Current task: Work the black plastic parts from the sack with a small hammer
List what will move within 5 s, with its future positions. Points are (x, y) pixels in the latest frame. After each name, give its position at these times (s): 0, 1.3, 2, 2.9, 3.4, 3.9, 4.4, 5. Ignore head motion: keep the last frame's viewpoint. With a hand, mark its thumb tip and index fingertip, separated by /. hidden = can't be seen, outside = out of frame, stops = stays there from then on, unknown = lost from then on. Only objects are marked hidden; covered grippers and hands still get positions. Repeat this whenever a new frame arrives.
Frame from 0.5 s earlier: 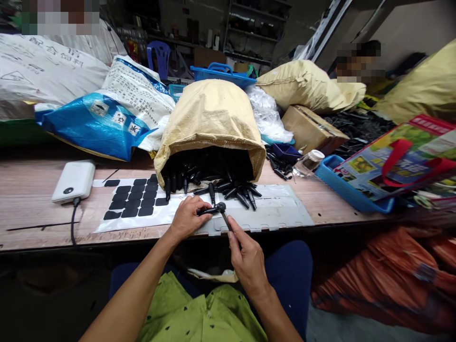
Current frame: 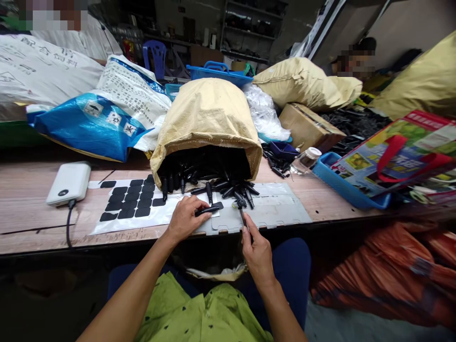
small hammer: (242, 212) (242, 213) (219, 213) (238, 211) stops
black plastic part: (209, 194) (208, 201) (203, 208) (206, 209) (222, 265) hidden hidden hidden
black plastic part: hidden hidden (201, 190) (201, 190) (201, 190) (201, 190) (205, 199) (207, 209)
left hand: (211, 213)/(209, 209) (210, 204)/(206, 202) (208, 212)/(208, 207) (209, 210)/(207, 207) (221, 265)/(220, 264) (222, 235)/(223, 231) (202, 202)/(200, 199) (209, 212)/(206, 207)
right hand: (246, 228)/(244, 213) (246, 229)/(244, 213) (226, 232)/(222, 213) (242, 227)/(242, 213) stops

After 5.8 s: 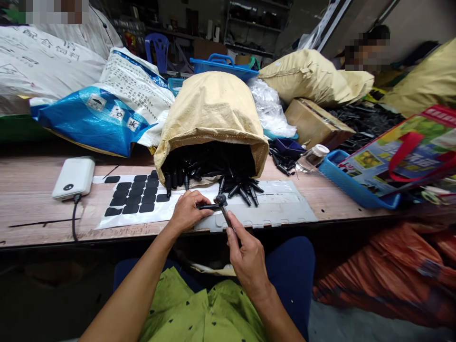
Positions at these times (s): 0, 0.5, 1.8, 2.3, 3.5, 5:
small hammer: (224, 209) (244, 210) (246, 209) (247, 210) (220, 214) (248, 209)
black plastic part: (222, 184) (222, 184) (221, 183) (210, 208) (205, 208) (209, 209)
left hand: (210, 210)/(210, 205) (212, 208)/(210, 206) (224, 186)/(219, 188) (211, 211)/(207, 208) (211, 213)/(210, 209) (213, 209)/(208, 211)
right hand: (230, 231)/(227, 212) (250, 228)/(248, 214) (251, 227)/(249, 212) (251, 226)/(249, 212) (230, 234)/(225, 215) (251, 224)/(250, 210)

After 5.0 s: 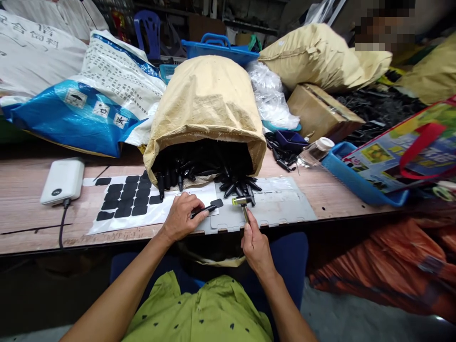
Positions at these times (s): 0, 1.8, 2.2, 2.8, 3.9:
white woven collection sack: (212, 253) (212, 253) (214, 259) hidden (193, 272)

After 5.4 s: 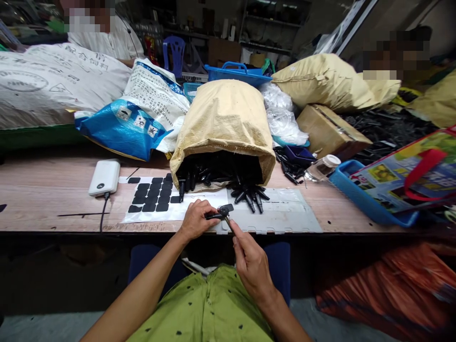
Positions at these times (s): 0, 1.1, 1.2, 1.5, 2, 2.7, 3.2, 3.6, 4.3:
small hammer: (227, 219) (250, 215) stops
black plastic part: (214, 217) (216, 215) (217, 214) (216, 216) (226, 257) hidden hidden hidden hidden
black plastic part: (181, 191) (181, 191) (181, 191) (181, 191) (181, 191) (181, 191) (181, 189) (212, 215) (215, 212)
left hand: (218, 219)/(218, 215) (219, 217)/(218, 215) (219, 217)/(218, 215) (219, 216)/(218, 215) (222, 260)/(225, 257) (214, 248)/(218, 246) (183, 193)/(178, 188) (211, 216)/(213, 211) (218, 215)/(218, 210)
right hand: (237, 241)/(231, 221) (255, 231)/(254, 216) (255, 230)/(254, 216) (255, 231)/(254, 216) (255, 231)/(254, 215) (255, 230)/(254, 215) (255, 230)/(254, 216) (255, 230)/(254, 216) (252, 233)/(252, 219)

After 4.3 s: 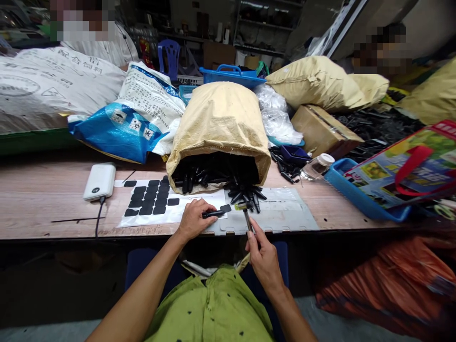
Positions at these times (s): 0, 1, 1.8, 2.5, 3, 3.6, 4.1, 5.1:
small hammer: (246, 215) (233, 215) (248, 216) (248, 215) (248, 215) (247, 215) (234, 217) (237, 214)
black plastic part: hidden hidden (220, 192) (220, 192) (221, 193) (217, 212) (212, 213) (211, 212)
left hand: (215, 217)/(216, 211) (215, 217)/(216, 211) (216, 217)/(216, 213) (210, 256)/(210, 247) (224, 193)/(216, 201) (215, 215)/(213, 211) stops
right hand: (249, 233)/(249, 219) (243, 236)/(239, 220) (252, 232)/(252, 219) (252, 231)/(251, 219) (252, 231)/(251, 219) (252, 231)/(251, 218) (242, 236)/(239, 220) (245, 234)/(242, 219)

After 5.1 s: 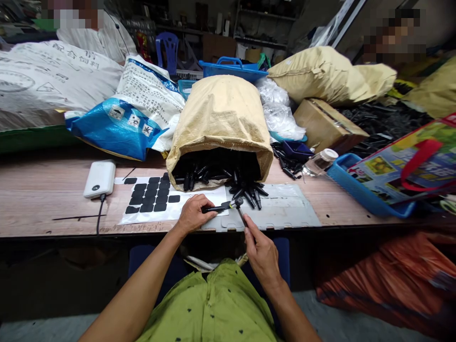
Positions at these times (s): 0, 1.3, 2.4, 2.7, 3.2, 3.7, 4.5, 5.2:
small hammer: (239, 211) (246, 212) (248, 212) (247, 212) (226, 211) (231, 208) (243, 212) (246, 210)
left hand: (216, 212)/(214, 209) (208, 250)/(209, 242) (216, 207)/(213, 205) (218, 207)/(216, 203) (217, 210)/(217, 204) (216, 209)/(217, 203) (216, 207)/(217, 203) (203, 247)/(206, 240)
right hand: (248, 230)/(244, 215) (252, 227)/(250, 215) (252, 227)/(250, 215) (252, 228)/(250, 215) (235, 230)/(231, 214) (238, 227)/(235, 211) (250, 231)/(249, 215) (251, 228)/(250, 213)

